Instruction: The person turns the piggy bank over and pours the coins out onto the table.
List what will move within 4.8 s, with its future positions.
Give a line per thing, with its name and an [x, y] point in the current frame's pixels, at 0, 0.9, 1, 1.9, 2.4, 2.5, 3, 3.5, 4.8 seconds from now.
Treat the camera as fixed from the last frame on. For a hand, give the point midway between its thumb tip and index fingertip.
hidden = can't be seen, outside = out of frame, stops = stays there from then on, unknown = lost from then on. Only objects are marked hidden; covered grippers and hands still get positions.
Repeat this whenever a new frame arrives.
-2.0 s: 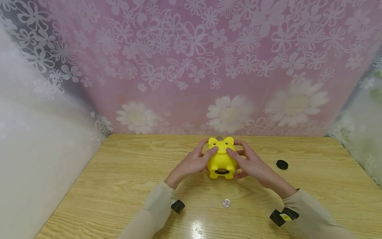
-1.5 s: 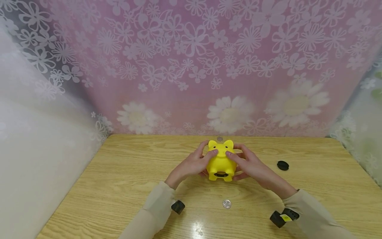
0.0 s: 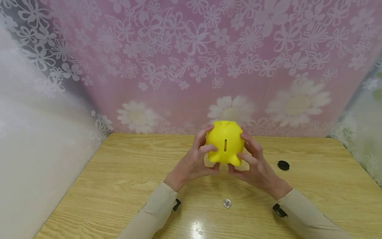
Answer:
yellow piggy bank: [225, 142] [224, 144] [224, 144] [222, 157] [224, 156] [224, 156] [226, 140] [225, 141] [224, 147]
left hand: [221, 156] [221, 156] [222, 154] [220, 141] [222, 142] [222, 142] [222, 150] [222, 150] [222, 139]
right hand: [238, 161] [236, 158] [236, 155] [234, 143] [235, 143] [234, 143] [237, 150] [237, 150] [235, 140]

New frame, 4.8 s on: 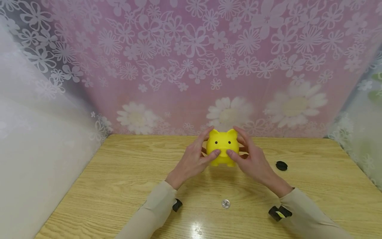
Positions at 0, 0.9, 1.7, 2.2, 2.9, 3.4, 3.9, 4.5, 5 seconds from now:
yellow piggy bank: [223, 147] [223, 155] [223, 158] [222, 158] [225, 136] [223, 139] [223, 141] [223, 144] [223, 151]
left hand: [221, 139] [221, 140] [221, 144] [221, 145] [222, 146] [220, 149] [220, 150] [219, 151] [219, 157]
right hand: [234, 140] [234, 140] [233, 144] [233, 145] [236, 146] [235, 151] [235, 151] [235, 150] [232, 156]

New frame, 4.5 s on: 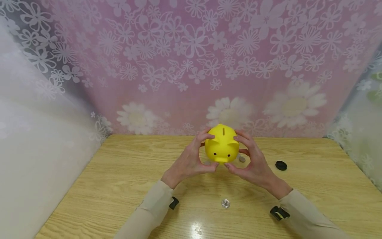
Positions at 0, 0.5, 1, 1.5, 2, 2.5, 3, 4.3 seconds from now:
yellow piggy bank: [222, 144] [222, 151] [223, 154] [223, 154] [223, 163] [223, 168] [227, 137] [223, 162]
left hand: [219, 151] [219, 157] [220, 159] [221, 148] [221, 145] [221, 148] [225, 139] [220, 144]
right hand: [234, 150] [232, 156] [231, 158] [233, 150] [234, 145] [234, 149] [239, 140] [233, 144]

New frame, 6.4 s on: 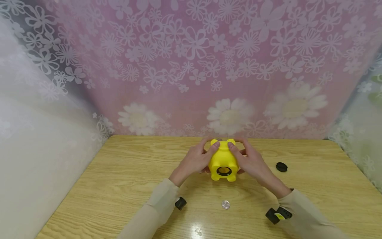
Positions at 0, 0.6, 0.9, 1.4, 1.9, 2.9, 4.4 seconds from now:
yellow piggy bank: [223, 160] [224, 170] [224, 170] [226, 144] [227, 141] [226, 165] [228, 150]
left hand: [222, 141] [222, 153] [221, 153] [226, 141] [224, 150] [224, 145] [226, 154]
right hand: [234, 142] [233, 153] [233, 153] [236, 140] [239, 150] [236, 146] [233, 154]

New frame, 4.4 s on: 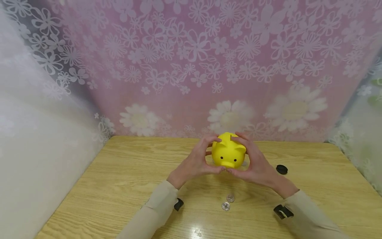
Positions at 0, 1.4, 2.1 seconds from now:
yellow piggy bank: [229, 151] [285, 148] [294, 149]
left hand: [226, 155] [199, 170] [191, 170]
right hand: [233, 155] [288, 145] [299, 150]

